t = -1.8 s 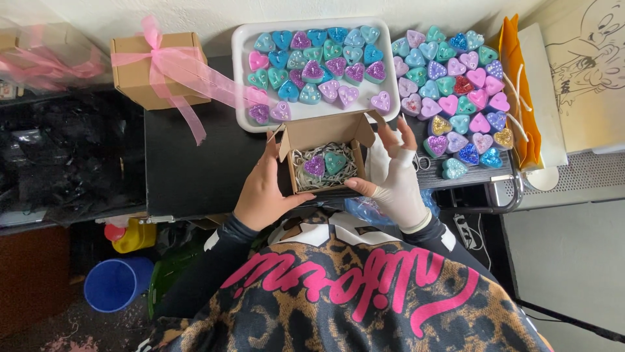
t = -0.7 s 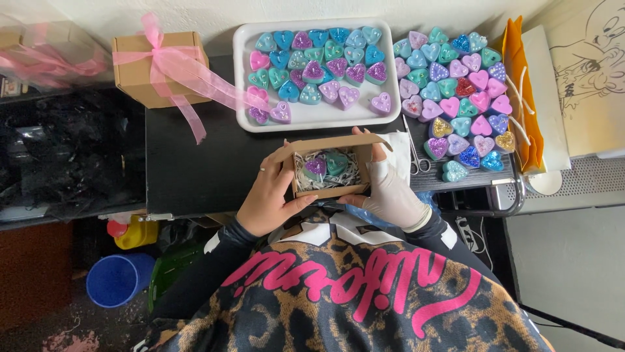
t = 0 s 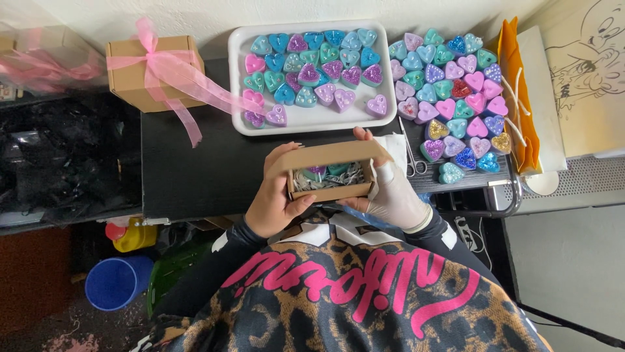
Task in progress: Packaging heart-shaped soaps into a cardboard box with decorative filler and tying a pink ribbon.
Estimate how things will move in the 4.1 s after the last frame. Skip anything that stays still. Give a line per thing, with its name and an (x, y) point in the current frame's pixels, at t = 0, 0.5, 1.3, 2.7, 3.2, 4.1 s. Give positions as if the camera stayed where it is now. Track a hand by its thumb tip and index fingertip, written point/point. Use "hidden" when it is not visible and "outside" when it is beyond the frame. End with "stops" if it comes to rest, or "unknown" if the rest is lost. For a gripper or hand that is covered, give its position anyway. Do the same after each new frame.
small brown cardboard box: (329, 172) (333, 183) (331, 183) (326, 172) (323, 174) (312, 172)
left hand: (316, 196)/(299, 153) (322, 200)/(309, 165) (320, 201)/(295, 161) (314, 189)/(287, 145) (312, 189)/(294, 165) (308, 203)/(300, 147)
right hand: (339, 204)/(366, 144) (346, 210)/(358, 163) (375, 167)/(361, 169) (364, 163)/(350, 147) (354, 206)/(343, 170) (348, 201)/(333, 184)

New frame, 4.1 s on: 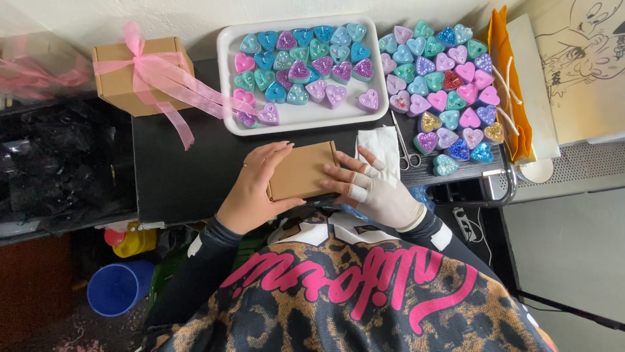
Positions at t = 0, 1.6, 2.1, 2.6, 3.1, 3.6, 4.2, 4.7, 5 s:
small brown cardboard box: (304, 171) (316, 163) (318, 161) (322, 157) (322, 155) (322, 154) (320, 154) stops
pink satin ribbon: hidden hidden hidden hidden (394, 200) (396, 192) (416, 200) (452, 201) (425, 228)
left hand: (301, 202)/(291, 146) (322, 189)/(326, 152) (323, 187)/(327, 150) (330, 183)/(334, 146) (331, 182)/(335, 145) (329, 182)/(333, 144) (328, 179)/(330, 142) (330, 175)/(324, 143) (377, 189)/(379, 181)
right hand: (342, 199)/(325, 182) (393, 189)/(392, 187) (399, 197)/(403, 194) (396, 193)/(391, 194) (393, 197)/(395, 190) (392, 195)/(389, 192) (425, 194)/(421, 195) (479, 210)/(476, 208) (435, 239)/(440, 230)

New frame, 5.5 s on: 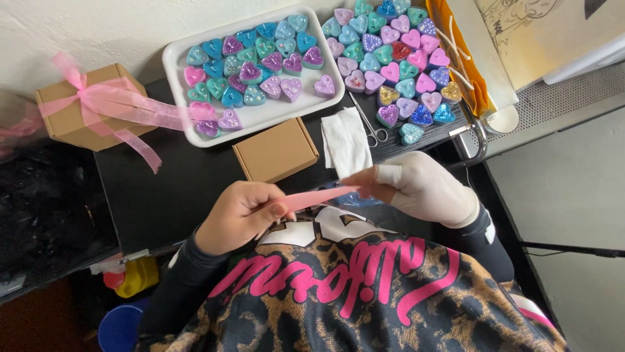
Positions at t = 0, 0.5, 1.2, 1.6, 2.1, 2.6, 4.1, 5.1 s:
small brown cardboard box: (275, 153) (275, 153) (275, 153) (275, 153) (275, 153) (275, 153) (273, 151) (274, 186)
pink satin ribbon: (314, 197) (280, 213) (281, 216) (283, 210) (288, 197) (289, 210) (266, 193) (314, 187)
white folded cloth: (347, 141) (347, 141) (359, 72) (360, 60) (265, 77) stops
left hand: (282, 208)/(289, 220) (253, 227)/(261, 213) (267, 226)/(269, 215) (275, 222)/(273, 211) (274, 213)/(270, 207) (279, 218)/(298, 234) (258, 198)/(272, 179) (226, 175)/(257, 181)
right hand: (367, 187)/(349, 172) (325, 194)/(316, 166) (382, 93)/(372, 86) (360, 95)/(367, 49) (291, 213)/(278, 193) (295, 218)/(297, 216) (270, 198)/(273, 108) (280, 159)/(266, 143)

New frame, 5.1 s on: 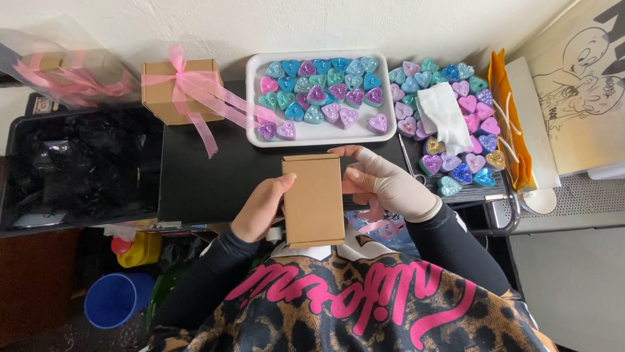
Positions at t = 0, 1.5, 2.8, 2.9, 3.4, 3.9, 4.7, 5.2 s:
small brown cardboard box: (313, 200) (417, 154) (324, 188) (325, 185) (327, 184) (323, 186) (319, 181) (308, 187)
pink satin ribbon: (365, 210) (275, 168) (367, 172) (367, 172) (277, 178) (275, 188) (362, 180) (370, 184)
left hand: (287, 178)/(309, 191) (194, 167)/(188, 164) (323, 181)/(297, 145) (323, 178)/(296, 143) (256, 175)/(242, 164) (252, 190)/(236, 200) (351, 208)/(342, 153) (338, 214)/(342, 170)
right hand: (347, 176)/(331, 159) (435, 145)/(417, 129) (397, 156)/(397, 143) (399, 161)/(399, 149) (348, 197)/(343, 184) (328, 209)/(328, 192) (373, 169)/(354, 165) (408, 172)/(416, 139)

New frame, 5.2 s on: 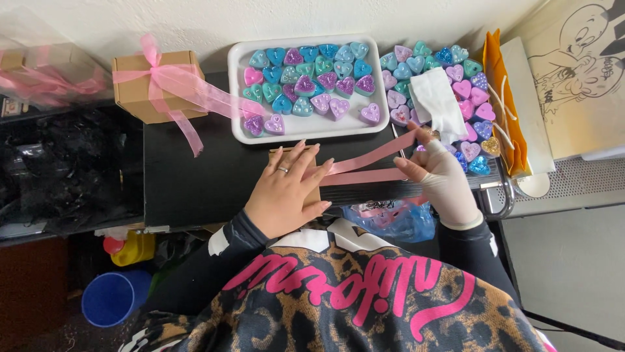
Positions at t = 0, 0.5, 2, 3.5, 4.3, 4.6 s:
small brown cardboard box: (296, 181) (291, 181) (294, 181) (308, 178) (326, 167) (325, 166)
pink satin ribbon: (361, 175) (391, 183) (357, 176) (325, 190) (323, 177) (319, 180)
left hand: (329, 207)/(332, 162) (322, 207)/(321, 162) (325, 201)/(327, 152) (321, 170)/(302, 130) (304, 176)/(290, 177) (303, 178)/(292, 177)
right hand: (400, 161)/(408, 126) (477, 169)/(494, 127) (382, 159)/(377, 138) (329, 178)/(326, 162) (347, 174)/(359, 169) (329, 181)/(338, 178)

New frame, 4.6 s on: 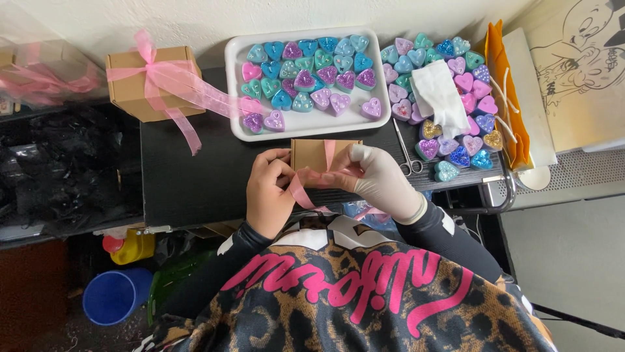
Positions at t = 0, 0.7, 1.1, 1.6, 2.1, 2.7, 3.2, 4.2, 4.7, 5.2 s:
small brown cardboard box: (326, 162) (329, 162) (332, 160) (333, 162) (344, 165) (359, 169) (346, 172) (319, 184) (326, 209) (311, 186)
pink satin ribbon: (320, 176) (325, 174) (330, 166) (331, 171) (342, 175) (360, 179) (348, 182) (318, 188) (323, 214) (309, 190)
left hand: (305, 174)/(293, 174) (304, 164)/(288, 171) (306, 158)/(290, 158) (301, 165)/(290, 171) (301, 173)/(290, 181) (293, 198)/(304, 190) (309, 186)/(309, 197) (281, 176)/(303, 181) (290, 191)/(308, 183) (277, 178)/(295, 182)
right hand: (331, 177)/(340, 174) (356, 166)/(371, 169) (356, 156)/(373, 159) (356, 165)/(371, 168) (366, 166)/(386, 172) (385, 163)/(401, 167) (369, 172)/(389, 176) (368, 195)/(359, 190) (365, 219)/(357, 211) (368, 199)/(369, 191)

